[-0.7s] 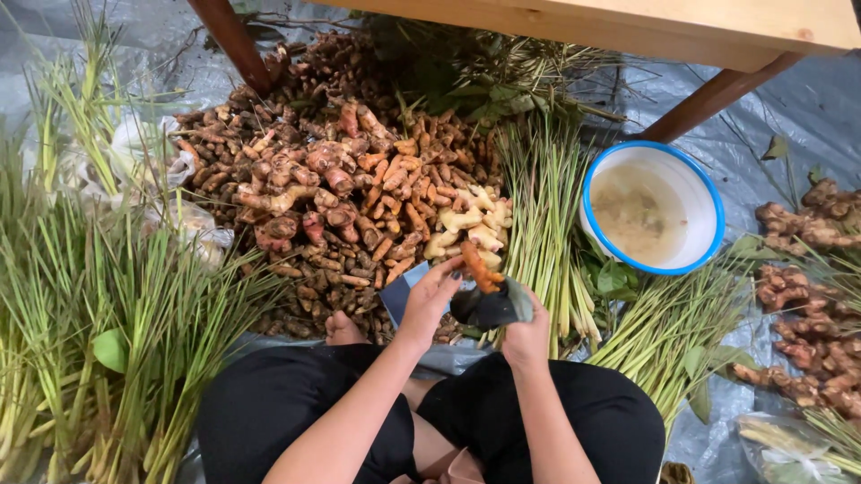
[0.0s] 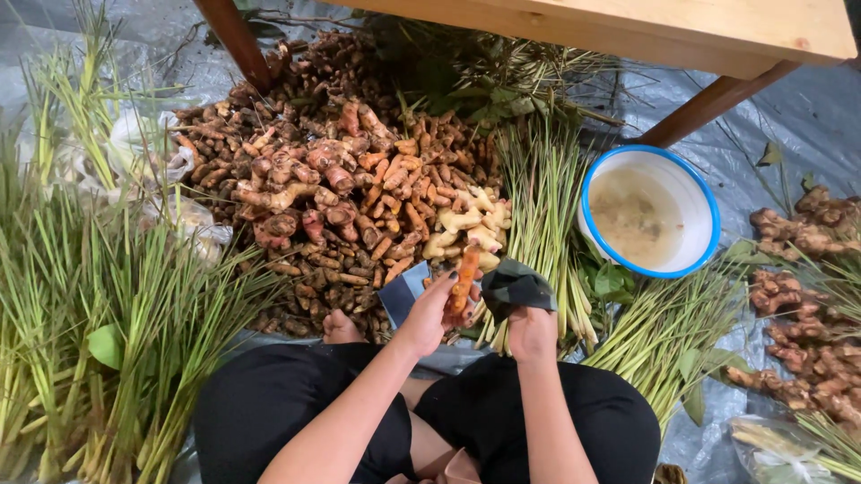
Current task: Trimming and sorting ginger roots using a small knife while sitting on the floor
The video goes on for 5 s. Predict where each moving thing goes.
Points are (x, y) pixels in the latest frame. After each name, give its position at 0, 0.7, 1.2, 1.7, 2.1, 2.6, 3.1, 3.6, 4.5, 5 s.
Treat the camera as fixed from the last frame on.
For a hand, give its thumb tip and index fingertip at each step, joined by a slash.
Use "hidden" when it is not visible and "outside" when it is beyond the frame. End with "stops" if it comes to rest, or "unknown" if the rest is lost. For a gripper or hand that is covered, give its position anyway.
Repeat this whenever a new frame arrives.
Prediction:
orange turmeric root: (464, 280) (460, 303) (472, 294) (471, 284) (473, 286) (462, 290) hidden hidden (451, 284) (458, 282)
dark grey-green cloth: (517, 288) (483, 297) (499, 304) (479, 286) (482, 294) (479, 295) (458, 298) (455, 299) (466, 291) (480, 294)
left hand: (457, 273)/(476, 275) (456, 279)/(459, 315) (446, 268)/(473, 298) (458, 283)/(457, 289) (467, 289)/(476, 266) (448, 285)/(462, 264) (437, 270)/(454, 275) (439, 269)/(450, 274) (449, 267)/(468, 262) (465, 278)/(479, 269)
right hand: (516, 282)/(527, 274) (489, 296)/(482, 290) (505, 280)/(494, 286) (475, 288)/(468, 285) (472, 289)/(472, 288) (466, 294)/(462, 288) (456, 305)/(467, 293) (455, 310)/(449, 307) (456, 300)/(455, 293) (481, 308)/(478, 308)

